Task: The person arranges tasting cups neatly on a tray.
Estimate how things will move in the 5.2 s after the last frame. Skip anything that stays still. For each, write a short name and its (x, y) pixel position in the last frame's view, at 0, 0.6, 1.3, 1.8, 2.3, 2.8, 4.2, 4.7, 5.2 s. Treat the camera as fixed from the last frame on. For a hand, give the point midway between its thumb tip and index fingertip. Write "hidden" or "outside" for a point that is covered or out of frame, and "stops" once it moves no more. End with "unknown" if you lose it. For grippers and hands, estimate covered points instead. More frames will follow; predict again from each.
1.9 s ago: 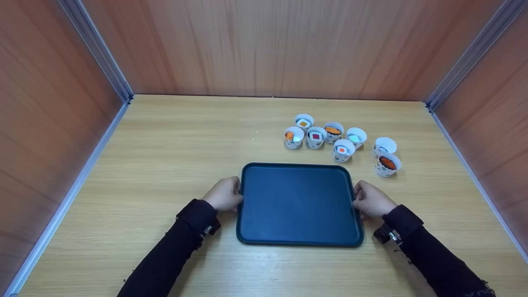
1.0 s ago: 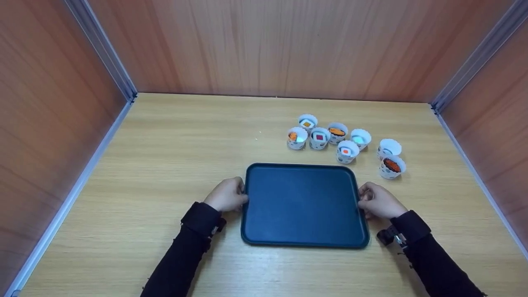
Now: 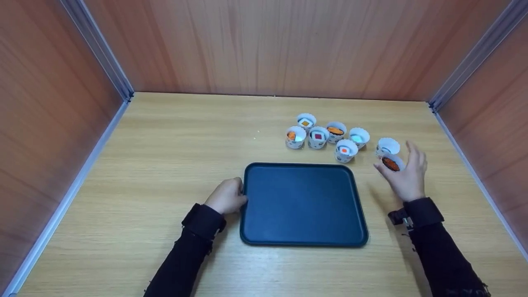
paper cup with red roe sushi: (391, 165) (391, 166) (389, 167) (383, 168) (354, 166) (339, 174) stops
left hand: (239, 196) (239, 196) (240, 197) (239, 197) (240, 197) (239, 197) (240, 196) (239, 197) (248, 180)
right hand: (388, 153) (390, 161) (387, 163) (381, 164) (351, 162) (336, 170) (353, 179) (352, 189) (351, 189)

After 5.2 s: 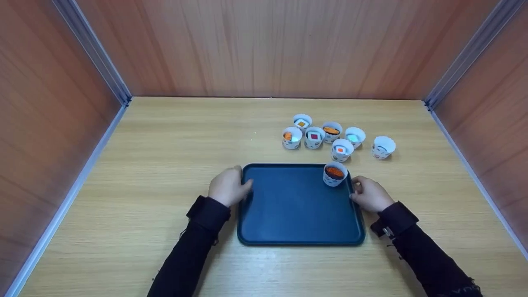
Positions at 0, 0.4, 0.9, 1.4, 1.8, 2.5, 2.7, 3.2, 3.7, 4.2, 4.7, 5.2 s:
paper cup with orange and pale green food: (292, 138) (292, 138) (292, 138) (295, 136) (296, 139) (295, 141) (298, 144) (306, 166) (306, 172) stops
left hand: (245, 181) (274, 147) (290, 138) (291, 133) (293, 138) (293, 141) (296, 142) (303, 166) (303, 171) (304, 171) (295, 160) (254, 167)

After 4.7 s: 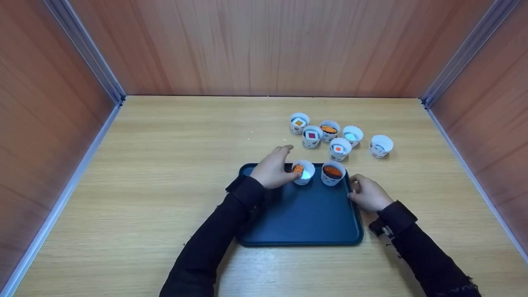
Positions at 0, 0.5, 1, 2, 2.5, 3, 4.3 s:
paper cup with white sushi: (380, 146) (380, 146) (380, 146) (380, 146) (379, 145) (377, 148) (326, 159)
left hand: (293, 160) (251, 167) (238, 185) stops
right hand: (346, 188) (346, 188) (346, 188) (382, 137) (377, 141) (373, 145) (317, 154)

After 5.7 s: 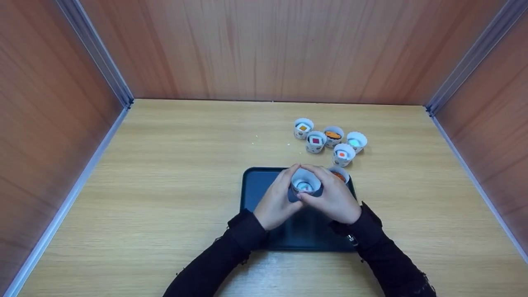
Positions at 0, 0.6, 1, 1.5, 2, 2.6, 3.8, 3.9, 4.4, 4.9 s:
paper cup with white sushi: (306, 183) (291, 175) (281, 171) stops
left hand: (300, 181) (289, 173) (278, 170) (278, 170) (279, 175) (275, 172) (240, 195) stops
right hand: (296, 180) (323, 173) (352, 187) (352, 200) (352, 200) (352, 200) (351, 191) (352, 181) (348, 155) (339, 157)

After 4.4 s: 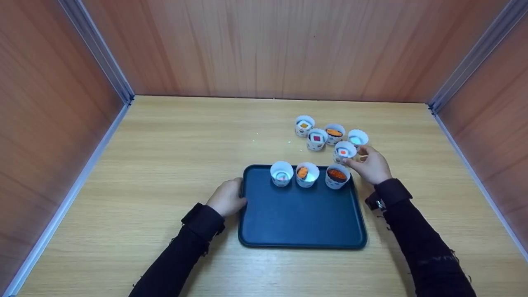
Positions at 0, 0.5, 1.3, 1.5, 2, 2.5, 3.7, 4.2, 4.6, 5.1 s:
paper cup with orange-centered sushi roll: (345, 152) (345, 152) (346, 152) (347, 150) (341, 154) (325, 167) (295, 188) (289, 186) (271, 174) (259, 169)
left hand: (241, 191) (241, 191) (240, 190) (240, 190) (241, 192) (241, 193) (291, 188) (287, 184) (269, 173) (256, 167)
right hand: (349, 153) (340, 155) (343, 150) (344, 148) (336, 152) (319, 164) (288, 188) (303, 184) (342, 181) (353, 191)

